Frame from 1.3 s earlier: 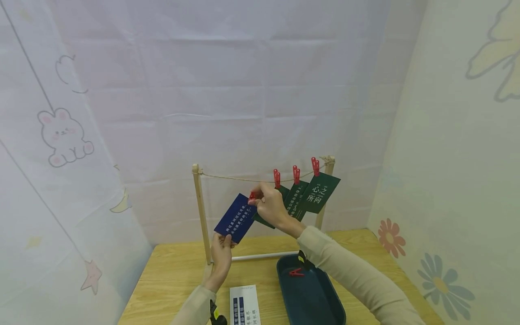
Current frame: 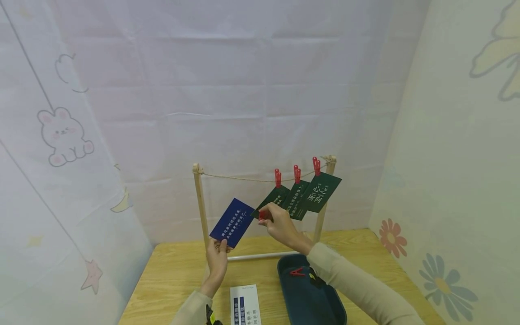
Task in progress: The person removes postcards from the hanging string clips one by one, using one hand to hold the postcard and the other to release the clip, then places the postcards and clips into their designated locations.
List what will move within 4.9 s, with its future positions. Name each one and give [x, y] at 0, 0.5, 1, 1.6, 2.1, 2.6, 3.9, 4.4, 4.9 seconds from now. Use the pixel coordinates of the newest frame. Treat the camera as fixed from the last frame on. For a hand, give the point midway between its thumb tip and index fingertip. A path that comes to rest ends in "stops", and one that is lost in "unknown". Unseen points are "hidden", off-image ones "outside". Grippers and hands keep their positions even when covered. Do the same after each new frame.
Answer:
blue postcard: [232, 223] [231, 229] [230, 237] [230, 239] [231, 241] [234, 248] [231, 258] [231, 259] [234, 264]
red clip: [264, 215] [269, 224] [274, 229] [277, 235] [282, 242] [289, 252] [297, 270] stops
left hand: [229, 242] [226, 248] [225, 254] [225, 257] [226, 260] [227, 264] [221, 267] [219, 269] [223, 274]
right hand: [265, 218] [271, 227] [276, 231] [278, 239] [282, 247] [289, 258] [301, 278] stops

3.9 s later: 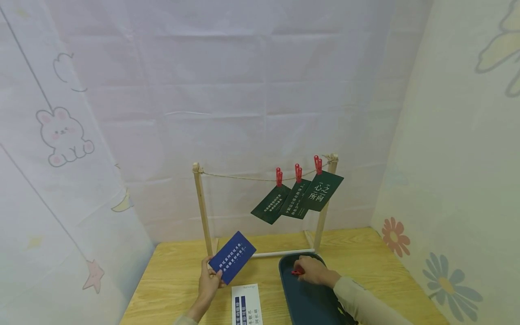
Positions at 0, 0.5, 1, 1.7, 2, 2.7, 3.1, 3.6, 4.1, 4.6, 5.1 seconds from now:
blue postcard: [232, 257] [232, 258] [235, 264] [235, 264] [236, 265] [238, 271] [241, 282] [242, 290] [245, 301] [247, 305] [247, 306]
red clip: [298, 269] [298, 270] [300, 271] [298, 279] stops
left hand: [222, 266] [220, 268] [224, 273] [227, 278] [230, 279] [231, 290] [233, 300] [232, 308] [235, 319] stops

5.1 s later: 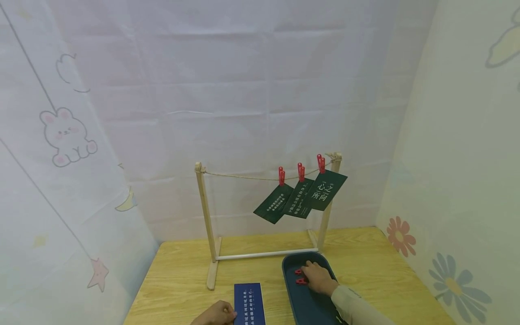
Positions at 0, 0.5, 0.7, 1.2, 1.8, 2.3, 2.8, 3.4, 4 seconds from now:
left hand: [238, 321] [236, 321] [236, 320] [238, 313] [244, 303] [253, 287] [257, 278] [259, 258] [266, 247]
right hand: [313, 283] [312, 283] [312, 281] [304, 269] [300, 239] [291, 223] [284, 196] [276, 177] [280, 173]

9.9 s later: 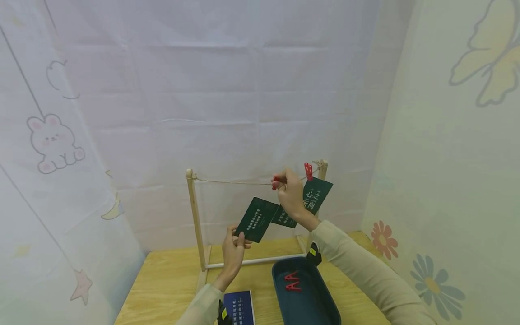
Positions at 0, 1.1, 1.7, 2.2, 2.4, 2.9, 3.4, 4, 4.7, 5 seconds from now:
dark green postcard: [256, 219] [249, 221] [244, 222] [241, 225] [239, 227] [239, 231] [240, 234] [237, 242] [230, 251] [234, 259]
red clip: [276, 184] [277, 200] [278, 215] [278, 225] [279, 228] [280, 238] [280, 245] [279, 251] [286, 268] [289, 277]
left hand: [248, 231] [243, 234] [241, 239] [239, 242] [238, 243] [237, 248] [238, 251] [235, 258] [228, 269] [231, 276]
right hand: [283, 179] [282, 200] [280, 217] [280, 229] [282, 232] [280, 243] [282, 247] [286, 253] [296, 267] [299, 277]

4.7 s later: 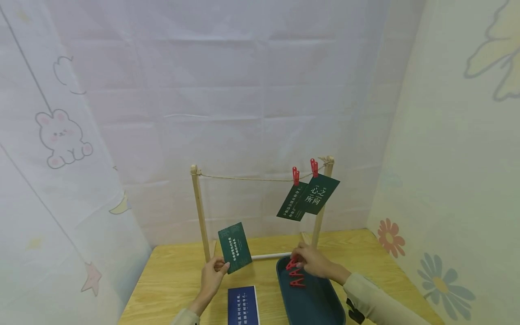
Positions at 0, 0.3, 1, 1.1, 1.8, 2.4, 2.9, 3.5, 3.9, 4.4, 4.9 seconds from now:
dark green postcard: [235, 247] [239, 255] [240, 275] [240, 277] [242, 297] [242, 304] stops
red clip: [291, 265] [293, 274] [298, 290] stops
left hand: [233, 265] [235, 272] [234, 292] [233, 294] [232, 312] [232, 319] [235, 317] [231, 318] [228, 302] [243, 275] [252, 259]
right hand: [301, 264] [303, 274] [308, 292] [308, 292] [311, 294] [310, 296] [310, 297] [309, 297] [303, 275] [299, 230] [296, 194]

